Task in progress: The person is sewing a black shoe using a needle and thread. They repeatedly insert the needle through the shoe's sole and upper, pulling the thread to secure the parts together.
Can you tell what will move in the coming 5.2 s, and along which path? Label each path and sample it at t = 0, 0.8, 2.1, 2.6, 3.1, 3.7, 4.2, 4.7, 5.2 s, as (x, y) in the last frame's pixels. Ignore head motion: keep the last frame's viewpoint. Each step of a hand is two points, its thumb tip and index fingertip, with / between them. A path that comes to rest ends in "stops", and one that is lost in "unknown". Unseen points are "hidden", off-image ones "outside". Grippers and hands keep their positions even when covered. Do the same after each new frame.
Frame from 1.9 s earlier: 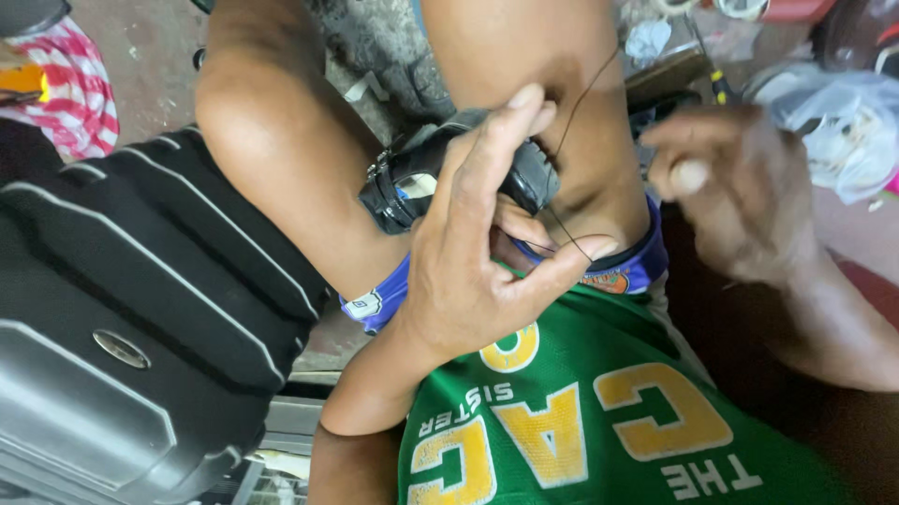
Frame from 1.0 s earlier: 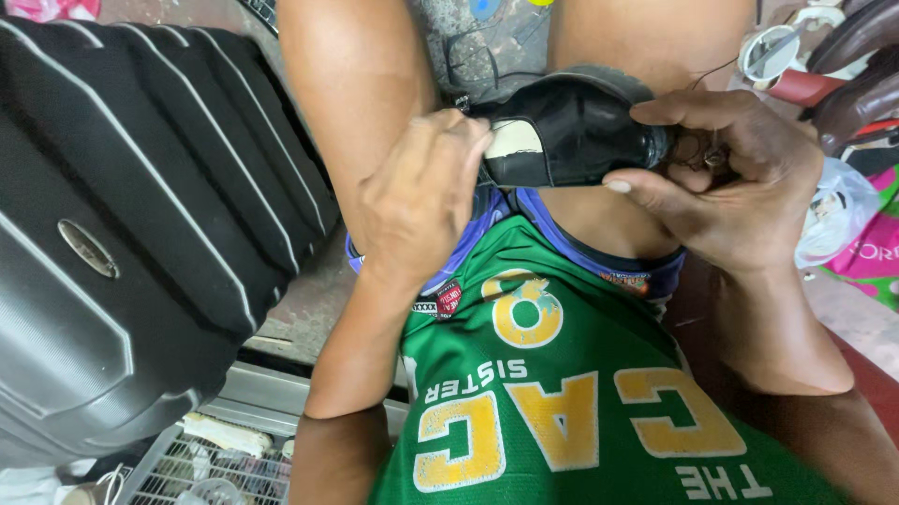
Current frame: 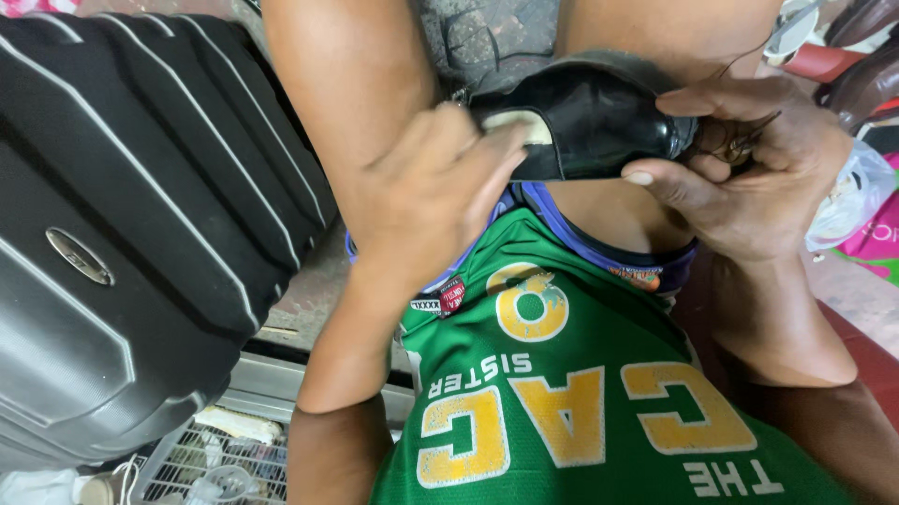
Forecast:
black buckled shoe: (562, 123) (554, 134) (553, 123) (554, 123) (549, 131) (559, 126) (544, 77) (541, 84) (530, 86)
wooden-handled sewing awl: (739, 146) (723, 160) (708, 184) (762, 153) (791, 228) hidden hidden (633, 159) (633, 156)
black thread: (723, 133) (388, 133) (723, 61) (696, 127) (671, 190) (645, 183) (623, 177) stops
left hand: (509, 156)/(504, 135) (206, 60)/(187, 139) (489, 140)/(492, 138) (528, 159)/(491, 169) (530, 166)/(492, 175) (526, 172)/(499, 146) (568, 154)/(545, 43) (571, 156)/(560, 50) (578, 165)/(564, 63)
right hand: (636, 169)/(691, 108) (631, 164)/(677, 110) (639, 231)/(668, 158) (697, 163)/(704, 131) (699, 208)/(706, 206) (724, 145)/(700, 159) (813, 125)/(753, 107) (658, 176)/(649, 145) (664, 184)/(647, 150)

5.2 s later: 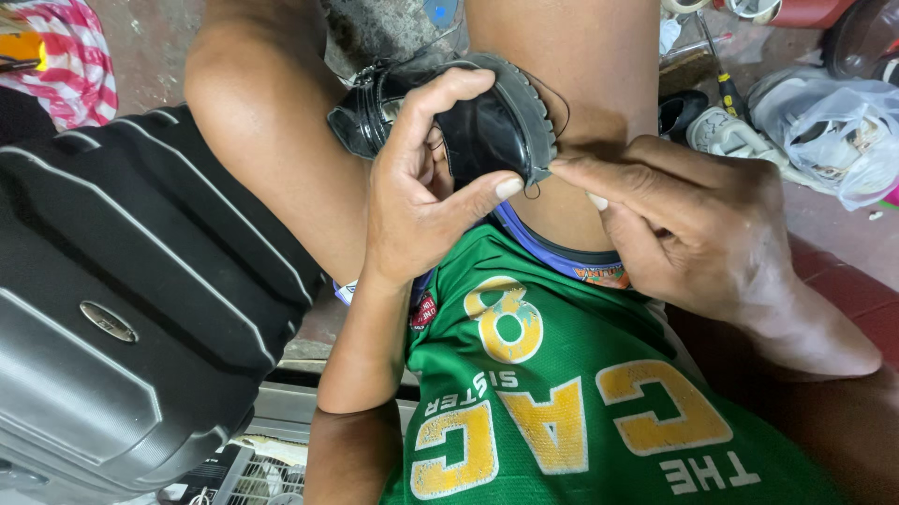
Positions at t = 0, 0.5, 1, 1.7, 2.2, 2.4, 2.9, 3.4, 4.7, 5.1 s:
black buckled shoe: (452, 123) (451, 117) (453, 117) (438, 116) (439, 120) (458, 134) (443, 139) (448, 152) (477, 138) (489, 142)
wooden-handled sewing awl: (559, 171) (555, 167) (563, 171) (574, 161) (582, 153) (614, 151) (643, 157) (637, 176) (597, 178) (600, 170)
black thread: (565, 112) (565, 112) (565, 112) (565, 112) (565, 112) (565, 112) (565, 112) (565, 112) (571, 204) (586, 200)
left hand: (520, 184)/(478, 95) (531, 191)/(485, 96) (541, 188)/(493, 100) (543, 179)/(494, 96) (501, 186)/(479, 112) (394, 208)/(406, 185) (444, 226)/(413, 186) (386, 236)/(400, 244) (505, 174)/(515, 180) (522, 173)/(547, 175)
right hand: (599, 190)/(567, 164) (625, 187)/(573, 159) (625, 175)/(581, 161) (582, 193)/(580, 180) (607, 166)/(609, 169) (615, 141)/(621, 145) (597, 153)/(605, 141) (587, 185)/(596, 166) (653, 222)/(627, 193) (633, 191)/(623, 184)

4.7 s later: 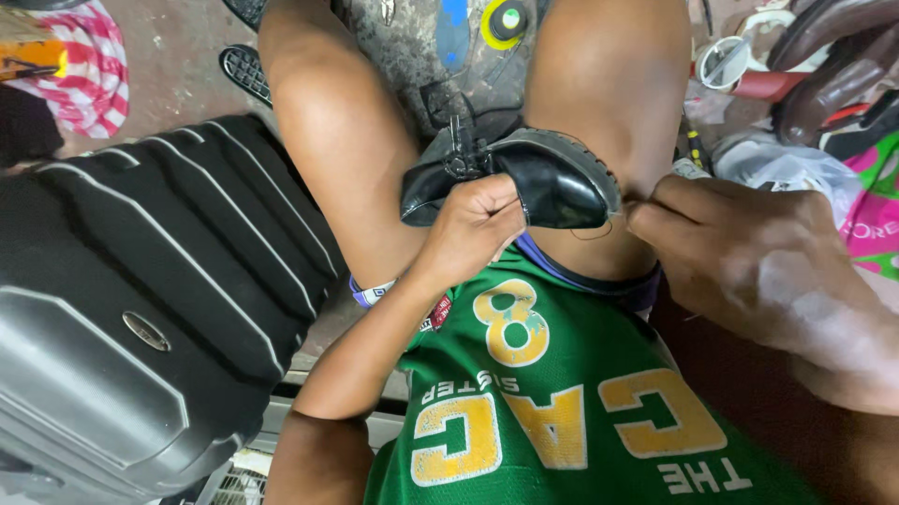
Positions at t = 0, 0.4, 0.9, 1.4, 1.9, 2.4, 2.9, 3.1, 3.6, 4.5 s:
black buckled shoe: (513, 171) (523, 176) (520, 171) (511, 169) (524, 163) (535, 150) (585, 159) (594, 150) (530, 150) (534, 153)
wooden-handled sewing awl: (622, 213) (623, 207) (624, 199) (625, 192) (748, 174) (713, 189) (627, 212) (643, 207) (709, 200) hidden
black thread: (593, 234) (606, 232) (597, 228) (609, 205) (619, 184) (658, 193) (639, 189) (630, 187) (635, 200) (620, 196)
left hand: (529, 205)/(538, 210) (546, 205)/(568, 209) (546, 200)/(556, 211) (516, 205)/(498, 216) (503, 223)/(508, 191) (632, 189)/(649, 172) (572, 136)/(574, 107) (572, 127)/(585, 93) (635, 227)/(668, 124) (656, 257)/(656, 98)
right hand: (669, 254)/(649, 228) (654, 226)/(647, 220) (635, 225)/(631, 221) (637, 208)/(668, 174) (655, 206)/(726, 186) (648, 225)/(724, 204) (575, 207)/(602, 184) (603, 205)/(607, 200) (652, 199)/(666, 195) (661, 183)/(673, 168)

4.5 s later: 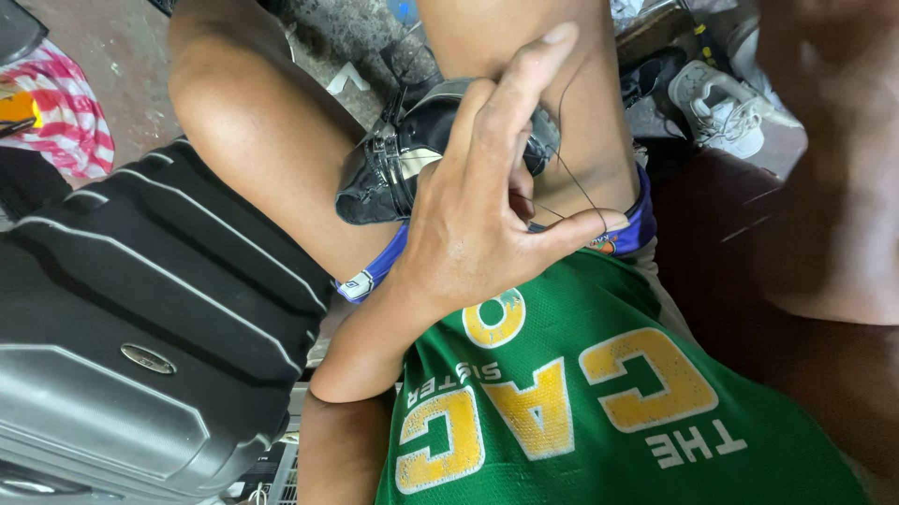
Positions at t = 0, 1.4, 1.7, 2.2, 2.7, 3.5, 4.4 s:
black buckled shoe: (428, 147) (460, 153) (474, 149) (453, 159) (471, 148) (466, 149) (452, 145)
wooden-handled sewing awl: hidden (653, 135) (628, 127) (610, 137) (621, 129) (573, 126) (553, 186)
black thread: (565, 161) (584, 135) (601, 115) (303, 192) (528, 49) (444, 169) (491, 191)
left hand: (615, 232)/(552, 43) (418, 163)/(389, 140) (371, 213)/(375, 220) (263, 199)/(234, 204) (414, 160)/(390, 164) (438, 188)/(443, 174) (464, 186)/(438, 211)
right hand: (635, 119)/(644, 97) (595, 189)/(605, 79) (539, 168)/(564, 87) (525, 177)/(539, 97) (538, 180)/(550, 88) (574, 104)/(492, 80) (507, 177)/(547, 178)

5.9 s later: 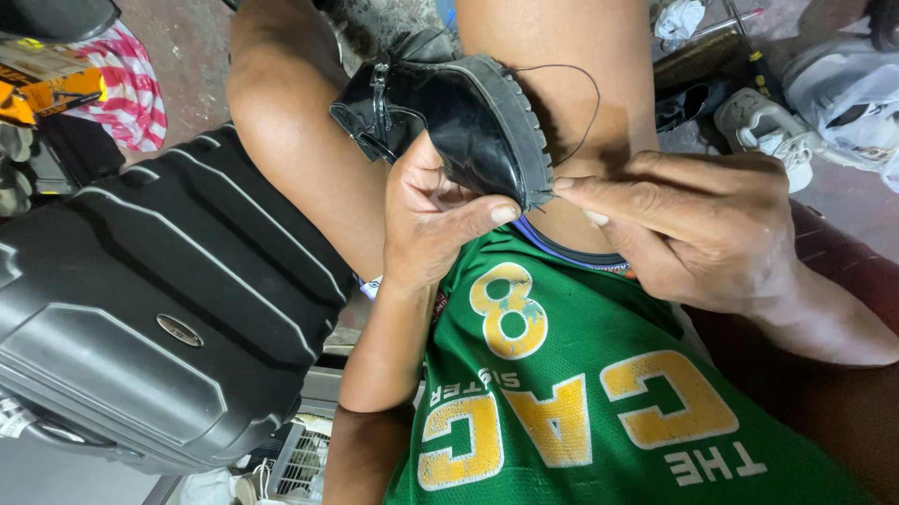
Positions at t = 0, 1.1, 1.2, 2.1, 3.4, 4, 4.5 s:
black buckled shoe: (447, 126) (434, 133) (426, 137) (441, 147) (446, 151) (460, 134) (453, 135)
wooden-handled sewing awl: (555, 192) (557, 188) (567, 187) (665, 172) (680, 169) (588, 163) hidden
black thread: (593, 101) (593, 101) (593, 101) (593, 101) (578, 200) stops
left hand: (515, 207)/(498, 144) (539, 198)/(511, 148) (534, 196)/(507, 145) (354, 239)/(361, 235) (455, 182)/(468, 170) (487, 167)/(463, 183) (487, 178)/(488, 179)
right hand: (598, 193)/(573, 176) (617, 222)/(586, 187) (614, 225)/(585, 193) (615, 174)/(629, 164) (631, 170)/(618, 150) (620, 177)/(602, 162) (586, 183)/(600, 166)

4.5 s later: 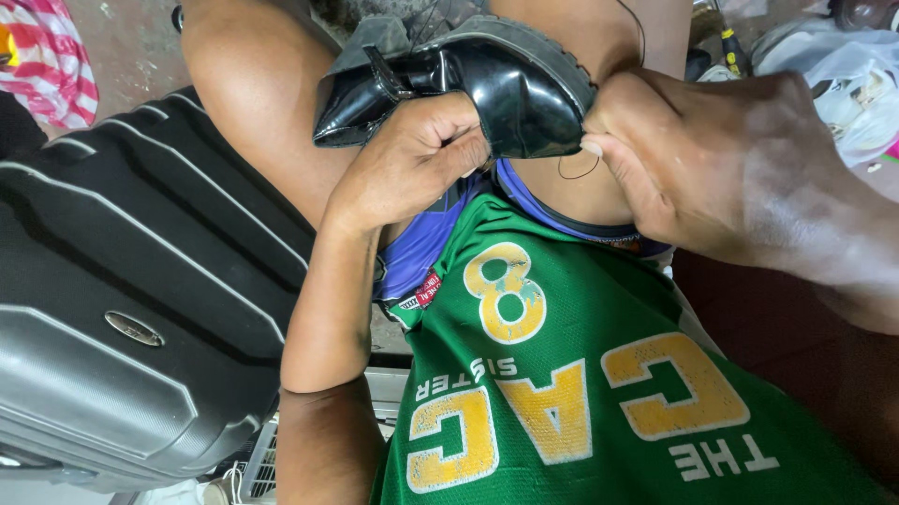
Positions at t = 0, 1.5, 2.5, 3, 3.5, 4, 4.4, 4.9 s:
black buckled shoe: (461, 87) (459, 92) (475, 81) (480, 81) (466, 70) (441, 70) (438, 93) (424, 106)
wooden-handled sewing awl: hidden (728, 120) (734, 104) (719, 139) (730, 62) (645, 170) (787, 124) hidden
black thread: (579, 171) (598, 123) (653, 45) (634, 150) (621, 65) (647, 103) (645, 154) (623, 170)
left hand: (488, 145)/(488, 146) (504, 181)/(481, 145) (589, 118)/(599, 65) (636, 146)/(642, 107) (562, 111)/(562, 87) (540, 95)/(542, 45) (596, 170)/(636, 87) (628, 198)/(611, 64)
right hand: (603, 145)/(621, 125) (663, 144)/(731, 136) (643, 145)/(669, 101) (666, 172)/(664, 163) (641, 102)/(649, 80) (590, 145)/(607, 137) (694, 152)/(706, 148) (666, 118)/(667, 98)

